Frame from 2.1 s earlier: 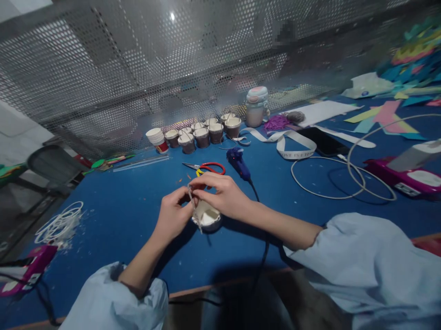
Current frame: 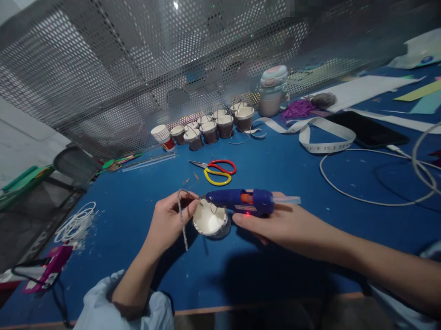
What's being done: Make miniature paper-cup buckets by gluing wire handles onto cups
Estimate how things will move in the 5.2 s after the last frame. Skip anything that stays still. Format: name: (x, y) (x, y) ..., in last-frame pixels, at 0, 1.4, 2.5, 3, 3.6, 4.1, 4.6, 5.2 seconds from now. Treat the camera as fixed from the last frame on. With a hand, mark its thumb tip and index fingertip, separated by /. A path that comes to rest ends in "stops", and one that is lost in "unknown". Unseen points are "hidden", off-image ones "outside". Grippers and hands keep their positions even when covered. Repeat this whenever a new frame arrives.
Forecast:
blue hot glue gun: (245, 201) (246, 200) (248, 200) (246, 202) (247, 198) (248, 195) stops
twisted wire handle: (180, 206) (165, 212) (164, 215) (168, 220) (170, 226) (168, 226) stops
left hand: (199, 201)/(199, 203) (199, 204)/(198, 207) (197, 205)/(197, 207) (198, 205)/(197, 206) (200, 208)/(197, 211) (198, 209)/(197, 212) (200, 210)/(199, 213) (198, 208)/(195, 211)
right hand: (231, 216)/(250, 237) (235, 216)/(255, 232) (236, 215)/(263, 235) (235, 216)/(262, 239) (235, 212)/(262, 230) (237, 211)/(261, 224) stops

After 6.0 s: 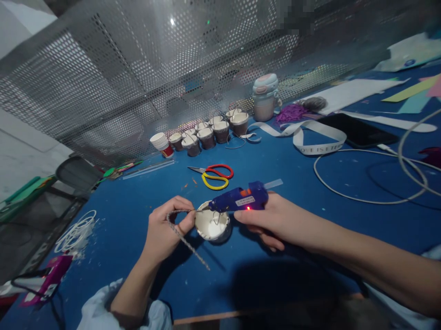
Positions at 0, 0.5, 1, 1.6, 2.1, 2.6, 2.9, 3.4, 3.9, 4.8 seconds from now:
twisted wire handle: (174, 227) (166, 234) (163, 234) (163, 237) (171, 233) (175, 219) (178, 211) (185, 195) (191, 212) (198, 203)
right hand: (230, 215)/(260, 230) (231, 214)/(258, 234) (231, 213)/(253, 224) (232, 211)/(255, 224) (231, 213)/(257, 226) (229, 214)/(257, 230) (230, 215)/(257, 230) (229, 217)/(258, 233) (231, 218)/(259, 233) (233, 220)/(260, 240)

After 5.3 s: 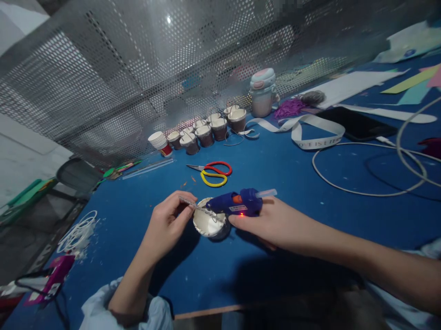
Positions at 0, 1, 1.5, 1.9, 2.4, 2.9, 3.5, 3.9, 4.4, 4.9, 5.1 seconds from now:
blue hot glue gun: (237, 203) (236, 204) (237, 206) (235, 208) (231, 208) (231, 208) (232, 209) (230, 208) (232, 207) (231, 210) (234, 211)
twisted wire handle: (196, 207) (188, 214) (191, 209) (189, 215) (185, 216) (186, 219) (188, 218) stops
right hand: (230, 216)/(243, 235) (232, 218)/(230, 228) (233, 220)/(241, 230) (232, 223)/(242, 231) (227, 222)/(231, 232) unknown

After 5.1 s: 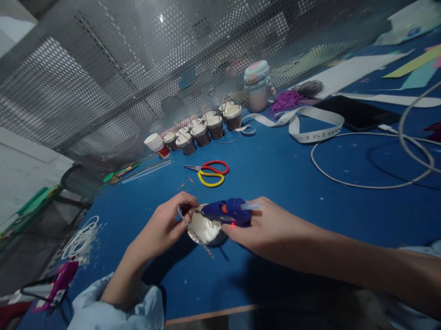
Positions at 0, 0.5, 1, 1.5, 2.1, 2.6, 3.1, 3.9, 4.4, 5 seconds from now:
blue hot glue gun: (229, 212) (225, 211) (226, 210) (225, 210) (227, 212) (225, 212) (235, 200) (248, 159) (249, 176) (249, 176)
twisted wire handle: (184, 219) (184, 220) (184, 219) (184, 220) (184, 221) (185, 222) (184, 223) (191, 218) (193, 213) (184, 211)
right hand: (228, 225)/(240, 237) (221, 227)/(227, 237) (221, 225)/(223, 236) (220, 226)/(224, 236) (222, 227)/(229, 238) (222, 229)/(230, 240) (229, 218)/(262, 236) (239, 167)/(243, 170) unknown

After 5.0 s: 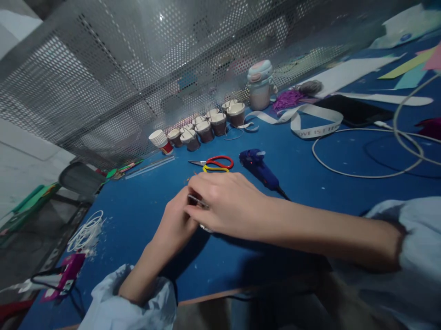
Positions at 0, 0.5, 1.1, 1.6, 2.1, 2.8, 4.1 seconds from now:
twisted wire handle: (196, 199) (199, 197) (206, 206) (208, 211) (207, 212) (208, 213) (206, 217)
left hand: (198, 203)/(201, 202) (199, 204)/(205, 193) (198, 205)/(200, 179) (199, 203)/(197, 177) (198, 204)/(197, 193) (198, 205)/(199, 202) (197, 204)/(200, 208)
right hand: (190, 205)/(195, 202) (198, 204)/(196, 206) (201, 202)/(194, 208) (197, 200)/(192, 203) (197, 201)/(192, 203) (196, 202)/(190, 201) (202, 199)/(188, 201)

